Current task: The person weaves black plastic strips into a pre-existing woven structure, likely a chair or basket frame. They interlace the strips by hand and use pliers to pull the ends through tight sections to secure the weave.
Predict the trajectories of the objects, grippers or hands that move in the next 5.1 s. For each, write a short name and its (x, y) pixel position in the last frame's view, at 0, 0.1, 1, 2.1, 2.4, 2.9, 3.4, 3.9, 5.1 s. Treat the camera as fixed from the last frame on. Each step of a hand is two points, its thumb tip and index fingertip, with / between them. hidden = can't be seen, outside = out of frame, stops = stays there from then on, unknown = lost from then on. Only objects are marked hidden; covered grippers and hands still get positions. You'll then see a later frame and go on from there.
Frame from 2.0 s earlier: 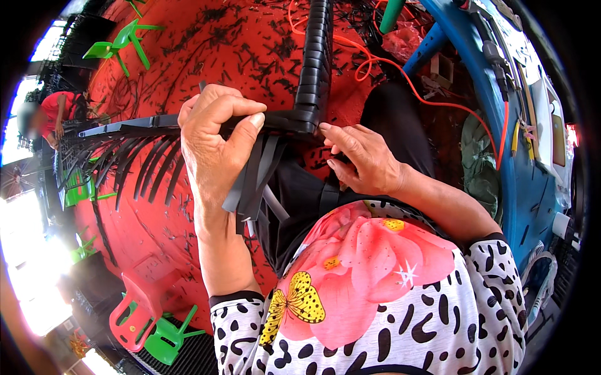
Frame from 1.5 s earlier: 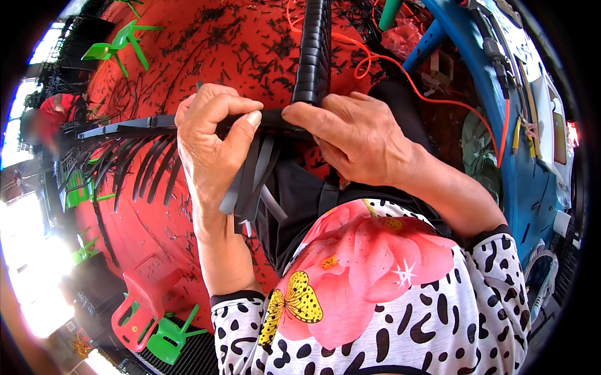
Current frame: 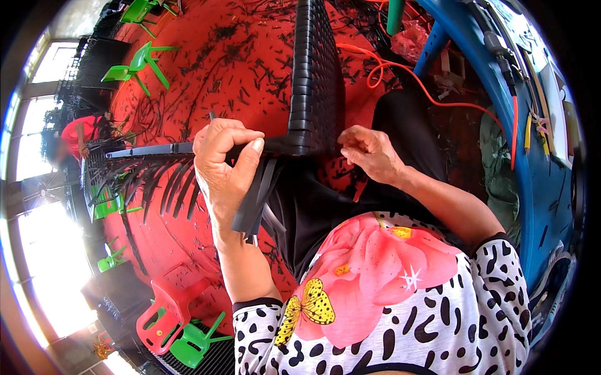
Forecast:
black woven chair frame: (302, 127) (302, 126) (302, 116) (304, 121) (304, 121) (305, 122) (304, 111) (303, 98) (305, 124)
black plastic strip: (277, 143) (277, 143) (310, 136) (329, 139) (319, 129) (328, 141) (346, 138) (326, 159) (337, 137)
left hand: (259, 145)/(257, 137) (259, 146)/(257, 138) (265, 140)/(218, 103) (288, 166)/(284, 143) (291, 166)/(283, 146) (286, 163)/(279, 145) (279, 137)/(287, 118) (280, 137)/(296, 111) (283, 135)/(283, 120)
right hand: (343, 148)/(340, 141) (343, 152)/(339, 146) (316, 146)/(315, 131) (338, 154)/(338, 148) (341, 138)/(332, 123) (341, 145)/(337, 137) (324, 135)/(318, 105) (320, 142)/(317, 117) (328, 147)/(330, 132)

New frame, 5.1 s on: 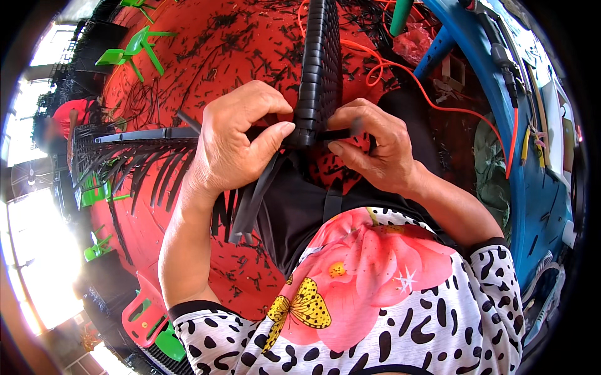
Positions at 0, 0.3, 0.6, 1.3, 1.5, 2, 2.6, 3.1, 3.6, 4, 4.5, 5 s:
black woven chair frame: (308, 117) (307, 117) (305, 117) (306, 120) (304, 121) (304, 119) (307, 117) (307, 114) (306, 121) (329, 94) (334, 90) (309, 107)
black plastic strip: (340, 133) (326, 143) (301, 173) (317, 146) (317, 147) (315, 150) (316, 176) (362, 184) (319, 158) (289, 142) (270, 131) hidden
left hand: (284, 127)/(286, 111) (280, 146)/(282, 127) (279, 148)/(282, 131) (282, 147)/(280, 137) (285, 146)/(278, 142) (279, 136)/(270, 134) (275, 146)/(287, 130) (289, 155)/(306, 131) (308, 151)/(312, 136) (289, 140)/(290, 142) (278, 136)/(281, 134) (297, 143)/(297, 135)
right hand: (330, 143)/(334, 128) (322, 151)/(325, 127) (315, 150)/(318, 132) (316, 151)/(315, 136) (314, 153)/(313, 137) (318, 156)/(312, 143) (324, 162)/(312, 141) (339, 196)/(321, 143) (346, 138)/(340, 134) (418, 131)/(422, 107) (520, 151)/(523, 147) (532, 104)/(534, 96)

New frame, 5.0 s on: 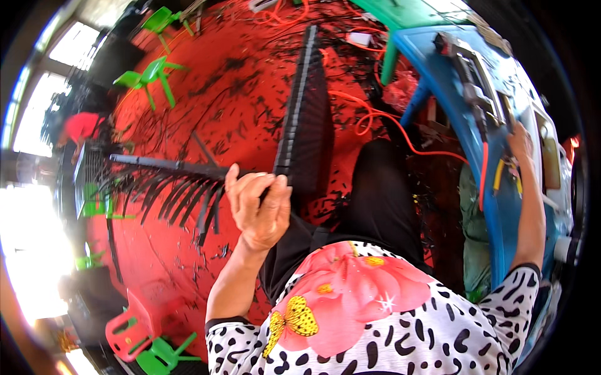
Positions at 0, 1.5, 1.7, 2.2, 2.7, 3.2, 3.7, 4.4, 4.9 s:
black woven chair frame: (293, 159) (284, 168) (285, 169) (281, 166) (280, 167) (282, 163) (280, 165) (277, 164) (274, 156)
black plastic strip: hidden (268, 144) (268, 144) (268, 144) (268, 144) (268, 144) (293, 148) (332, 155) (327, 142)
flat metal weaving tool with ribbon: (504, 127) (305, 181) (307, 181) (308, 180) (313, 184) (318, 196) (323, 190) (317, 182) (305, 170)
left hand: (283, 188)/(283, 182) (287, 195)/(289, 188) (288, 196)/(289, 189) (283, 192)/(281, 181) (278, 192)/(275, 179) (281, 190)/(278, 176) (283, 190)/(280, 175) (284, 187)/(273, 185) (284, 173)/(262, 178)
right hand: (513, 133)/(515, 124) (360, 191)/(336, 171) (359, 194)/(336, 172) (350, 195)/(330, 171) (345, 198)/(326, 177) (327, 213)/(317, 200) (336, 203)/(322, 188) (330, 192)/(329, 181) (314, 176)/(310, 153)

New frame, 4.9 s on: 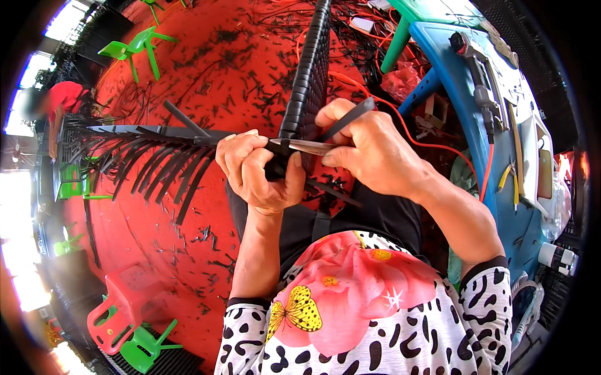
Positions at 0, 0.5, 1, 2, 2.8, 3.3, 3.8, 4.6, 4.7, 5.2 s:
black woven chair frame: (295, 127) (301, 124) (345, 122) (303, 88) (303, 88) (303, 88) (303, 88) (291, 126) stops
black plastic strip: (347, 119) (351, 118) (331, 108) (292, 93) (291, 96) (295, 102) (293, 99) (298, 136) (297, 142) (299, 142)
flat metal weaving tool with ribbon: (317, 148) (326, 149) (357, 154) (357, 154) (357, 154) (357, 154) (357, 154) (313, 148) stops
yellow-handled pliers: (510, 179) (510, 179) (508, 174) (521, 201) (352, 101) (346, 107) (506, 158) (507, 210) stops
left hand: (298, 149)/(271, 152) (285, 147)/(268, 150) (301, 155)/(299, 135) (299, 101)/(307, 112) (301, 106)/(312, 110) (300, 107)/(314, 118) (300, 106)/(305, 98) (282, 149)/(277, 129) (277, 153)/(277, 133) (279, 152)/(276, 135)
right hand: (329, 155)/(328, 128) (359, 140)/(360, 101) (497, 173)/(515, 176) (514, 206)/(520, 191) (356, 128)/(340, 83) (353, 128)/(345, 98) (500, 164)/(513, 150) (310, 139)/(311, 135) (314, 144)/(315, 139) (320, 145)/(321, 138)

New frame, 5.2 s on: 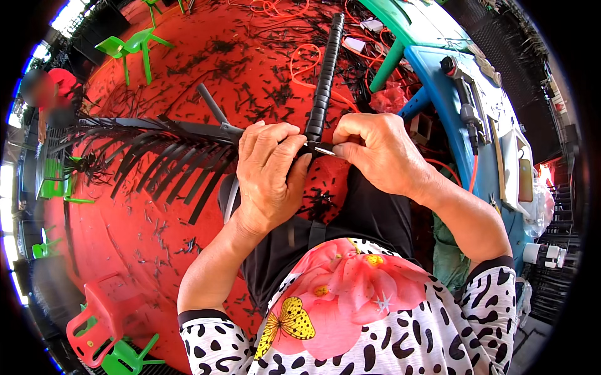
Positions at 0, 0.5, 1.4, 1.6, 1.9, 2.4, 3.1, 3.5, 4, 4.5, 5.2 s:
black plastic strip: (322, 146) (318, 140) (336, 147) (326, 147) (319, 150) (320, 152) (317, 153) (319, 153) (327, 172) stops
flat metal weaving tool with ribbon: (325, 151) (354, 138) (402, 117) (319, 111) (329, 117) (340, 118) (327, 116) (338, 120) (356, 161) (348, 158) (343, 157)
left hand: (299, 155)/(302, 138) (306, 157)/(314, 137) (306, 156)/(313, 140) (306, 156)/(312, 140) (310, 157)/(299, 139) (312, 157)/(297, 141) (310, 155)/(297, 137) (308, 159)/(302, 141) (308, 161)/(303, 143) (314, 161)/(301, 143) (318, 159)/(297, 144)
right hand: (340, 149)/(341, 144) (327, 147)/(330, 138) (384, 163)/(390, 143) (333, 145)/(345, 141) (326, 152)/(338, 153) (326, 154)/(337, 157) (316, 155)/(325, 158) (325, 156)/(336, 157) (374, 182)/(367, 144) (379, 176)/(364, 145) (368, 171)/(359, 148)

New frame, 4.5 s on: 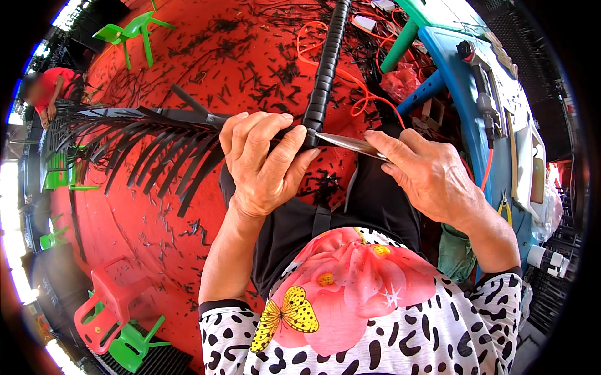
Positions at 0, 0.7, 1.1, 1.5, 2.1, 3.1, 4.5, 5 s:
black woven chair frame: (313, 120) (312, 117) (303, 115) (303, 115) (306, 115) (305, 114) (305, 110) (306, 108)
black plastic strip: (350, 187) (350, 187) (350, 187) (325, 146) (325, 142) (338, 140) (334, 148) (332, 156)
flat metal weaving tool with ribbon: (355, 145) (348, 142) (330, 137) (319, 136) (314, 133) (314, 134) (363, 148) (328, 136)
left hand: (316, 149)/(300, 129) (320, 146)/(295, 130) (306, 139)/(277, 121) (307, 140)/(282, 125) (310, 141)/(283, 124) (308, 144)/(284, 127) (300, 126)/(293, 106) (312, 126)/(282, 96)
right hand: (388, 167)/(373, 133) (377, 161)/(367, 135) (359, 153)/(352, 136) (342, 162)/(343, 152) (347, 148)/(340, 140) (328, 145)/(331, 131) (314, 133)/(318, 138) (336, 155)/(343, 144)

